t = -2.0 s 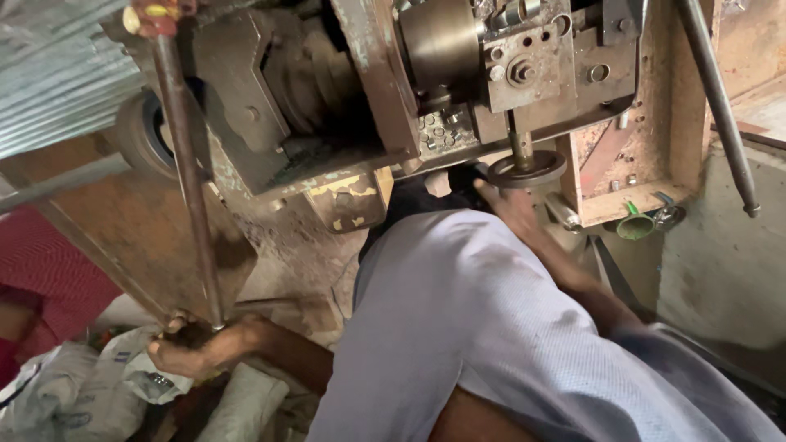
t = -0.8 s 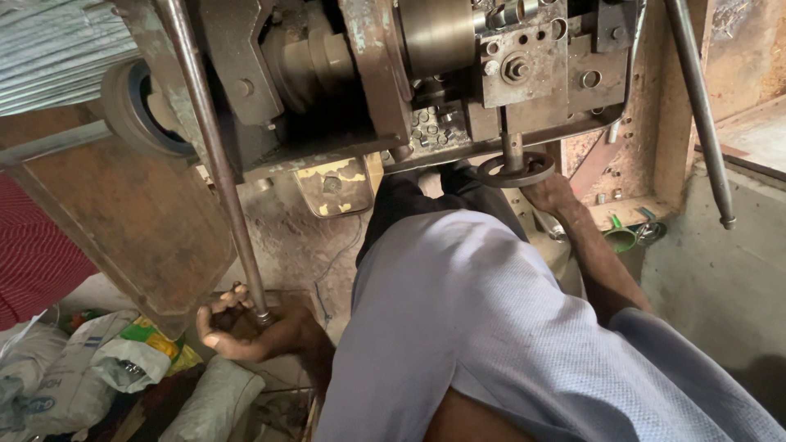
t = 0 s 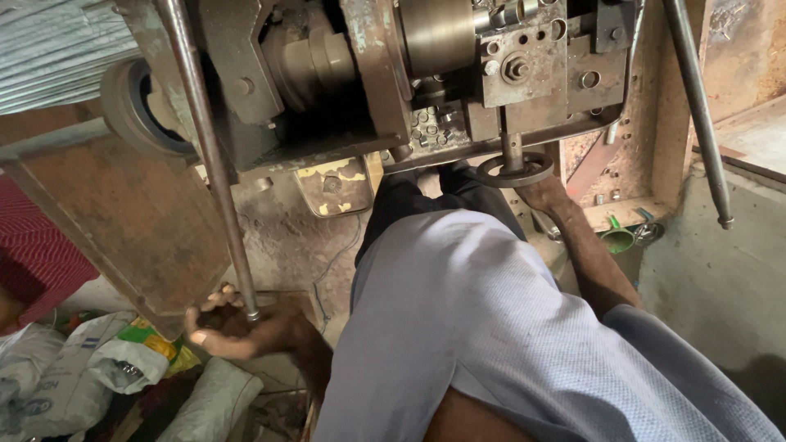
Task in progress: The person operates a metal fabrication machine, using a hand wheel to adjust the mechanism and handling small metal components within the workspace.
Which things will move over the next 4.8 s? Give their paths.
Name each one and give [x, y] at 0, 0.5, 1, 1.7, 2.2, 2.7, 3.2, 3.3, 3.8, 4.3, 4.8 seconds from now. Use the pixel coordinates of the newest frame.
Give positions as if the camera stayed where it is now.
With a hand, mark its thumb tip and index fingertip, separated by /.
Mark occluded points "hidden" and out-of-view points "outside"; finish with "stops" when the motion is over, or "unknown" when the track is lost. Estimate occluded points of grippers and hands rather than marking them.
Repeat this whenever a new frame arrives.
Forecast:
long steel lever: [215, 162] [204, 166] [200, 165] [185, 179] [179, 218] [189, 223] [190, 220] [189, 221] [183, 226] [186, 223] [186, 214]
metal hand wheel: [515, 169] [511, 170] [507, 169] [509, 170] [498, 166] [504, 162] [507, 164] stops
left hand: [233, 302]/[202, 337] [207, 323]/[186, 334] [192, 343]/[180, 313] [149, 376]/[166, 343] [161, 382]/[158, 385] [176, 402]/[170, 393] [181, 404]/[170, 387] [182, 406]/[171, 387] [186, 406]/[168, 385] [187, 417]/[167, 385] [179, 393]/[170, 374]
right hand: [512, 178]/[506, 172] [508, 177]/[501, 172] [506, 179]/[496, 168] [497, 179]/[493, 170] [514, 188]/[507, 193] [505, 176]/[499, 194] [545, 154]/[525, 187] [549, 152]/[526, 184] [554, 146]/[541, 186] [562, 140]/[537, 173] [570, 137]/[543, 173]

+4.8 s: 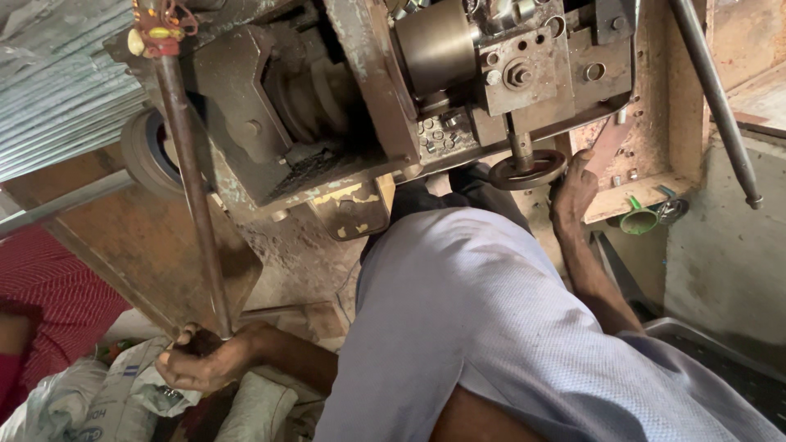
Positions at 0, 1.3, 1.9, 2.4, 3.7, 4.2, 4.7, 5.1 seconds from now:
long steel lever: [196, 192] [282, 183] [278, 189] [276, 192] [222, 191] [235, 173] [224, 185] [218, 184]
metal hand wheel: [527, 169] [550, 211] [526, 208] [527, 198] [509, 233] [527, 213] stops
left hand: [179, 368]/[170, 346] [280, 325]/[258, 298] [285, 295]/[278, 286] [279, 290]/[272, 283] [223, 310]/[164, 305] [177, 325]/[178, 297] [182, 348]/[179, 333] [158, 356]/[178, 331]
right hand: [590, 152]/[557, 184] [556, 231]/[545, 239] [506, 211]/[502, 197] [519, 208]/[507, 199] [692, 239]/[703, 238] [536, 243]/[548, 221] [505, 213]/[503, 206] [479, 223]/[484, 206]

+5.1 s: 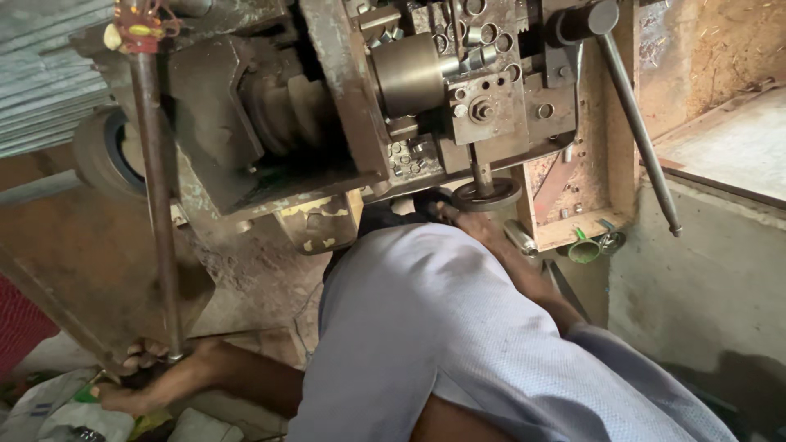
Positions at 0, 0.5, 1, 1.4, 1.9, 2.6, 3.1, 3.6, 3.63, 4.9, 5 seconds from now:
long steel lever: [158, 200] [162, 192] [159, 188] [159, 193] [166, 179] [155, 184] [156, 186] [150, 193] [150, 193] [170, 174] [178, 171]
metal hand wheel: [486, 194] [488, 189] [487, 184] [483, 182] [492, 177] [488, 174] [487, 175] [483, 176] [483, 176] [487, 185] [488, 182]
left hand: [102, 401]/[125, 369] [102, 379]/[126, 360] [108, 386]/[122, 359] [113, 379]/[122, 366] [109, 365]/[137, 348] [119, 379]/[123, 355] [125, 376]/[129, 357] [111, 386]/[135, 366] [110, 384]/[138, 367] [177, 336]/[127, 321] [237, 331]/[153, 326]
right hand: [442, 212]/[443, 196] [469, 203]/[469, 194] [487, 208]/[485, 209] [471, 193]/[469, 182] [521, 178]/[495, 191] [539, 169]/[505, 195] [543, 166]/[506, 186] [538, 161]/[511, 192] [539, 161]/[512, 192] [498, 199]/[498, 204] [500, 202]/[492, 215]

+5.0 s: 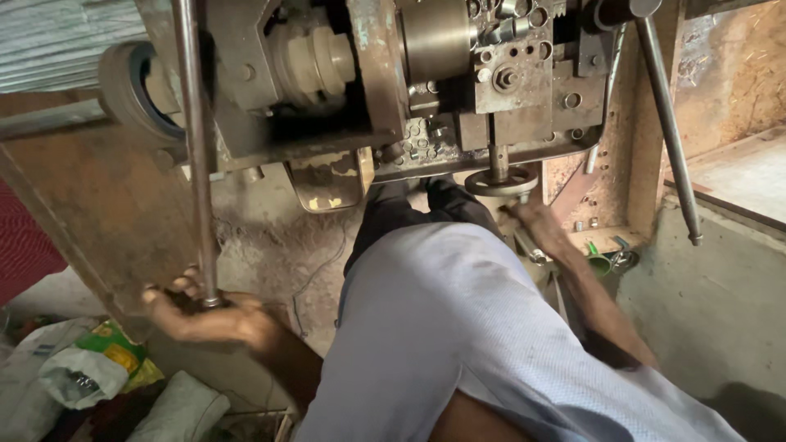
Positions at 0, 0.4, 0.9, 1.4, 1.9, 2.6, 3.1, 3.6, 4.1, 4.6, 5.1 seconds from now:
long steel lever: [198, 150] [221, 155] [210, 170] [171, 193] [196, 192] [189, 147] [206, 152] [216, 158] [224, 162] [226, 160] [232, 166]
metal hand wheel: [501, 182] [498, 174] [492, 167] [487, 161] [504, 171] [501, 183] [483, 180] stops
left hand: [246, 311]/[164, 302] [236, 283]/[210, 288] [224, 313]/[225, 302] [152, 375]/[153, 354] [257, 336]/[170, 376] [139, 301]/[151, 283] [203, 293]/[199, 275] [232, 285]/[236, 280] [242, 292]/[250, 282] [245, 289]/[237, 280] [237, 290]/[245, 283]
right hand: [512, 202]/[503, 217] [489, 183]/[493, 180] [482, 184]/[474, 175] [479, 176]/[469, 168] [477, 191]/[472, 185] [513, 204]/[526, 218] [566, 150]/[569, 150] [519, 69]/[549, 0] [533, 33]/outside [503, 33]/outside [492, 14]/outside

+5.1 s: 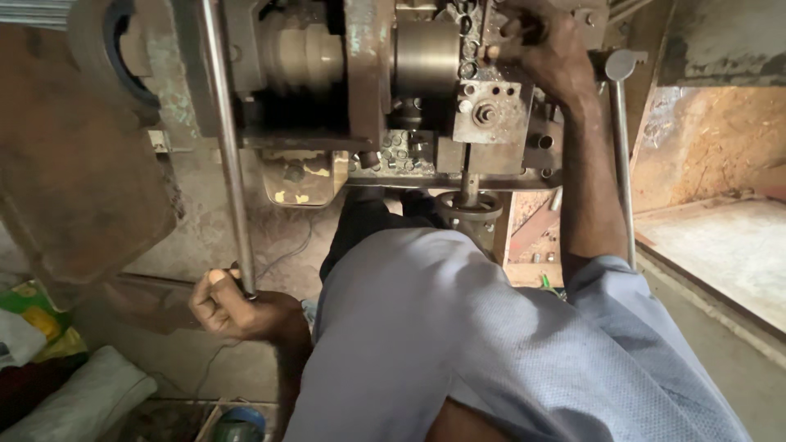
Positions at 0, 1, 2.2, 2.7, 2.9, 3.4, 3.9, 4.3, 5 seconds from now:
long steel lever: [228, 147] [255, 143] [230, 134] [232, 134] [233, 132] [236, 135] [240, 138] [261, 131] [271, 138]
left hand: [213, 279]/[221, 273] [229, 268]/[232, 263] [229, 265]/[236, 260] [240, 267]/[242, 262] [239, 268]/[239, 262] [238, 266]/[242, 260] [234, 261]/[238, 257] [250, 246]/[251, 241] [278, 246]/[270, 242]
right hand: [498, 47]/[501, 12] [538, 33]/[533, 26] outside unknown

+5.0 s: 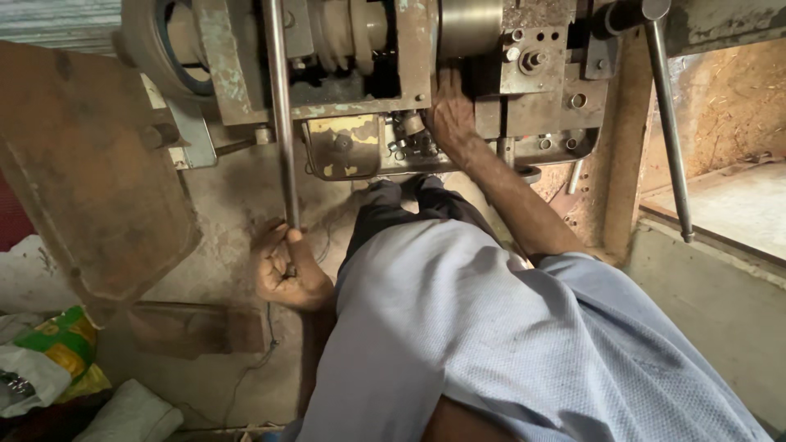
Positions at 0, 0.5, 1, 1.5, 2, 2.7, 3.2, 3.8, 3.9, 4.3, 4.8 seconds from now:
long steel lever: [284, 123] [286, 139] [282, 127] [263, 147] [228, 219] [175, 291] [176, 286] [202, 177] [217, 160] [235, 142] [220, 142]
left hand: [294, 232]/[286, 228] [323, 251]/[289, 216] [329, 267]/[296, 229] [291, 289]/[308, 292] [292, 341]/[300, 354] [255, 409]/[268, 401] [255, 387]/[257, 386] [260, 304]/[259, 313] [259, 290]/[259, 302] [242, 254]/[242, 260] [221, 232]/[218, 234]
right hand: [442, 101]/[437, 73] [440, 93]/[420, 67] [430, 115]/[432, 102] [562, 145]/[571, 142] [548, 135]/[561, 120] [526, 140]/[554, 121] [525, 111]/[534, 99] [545, 105]/[535, 103] [549, 107]/[537, 103] [587, 84]/[563, 57] [529, 37]/[504, 38]

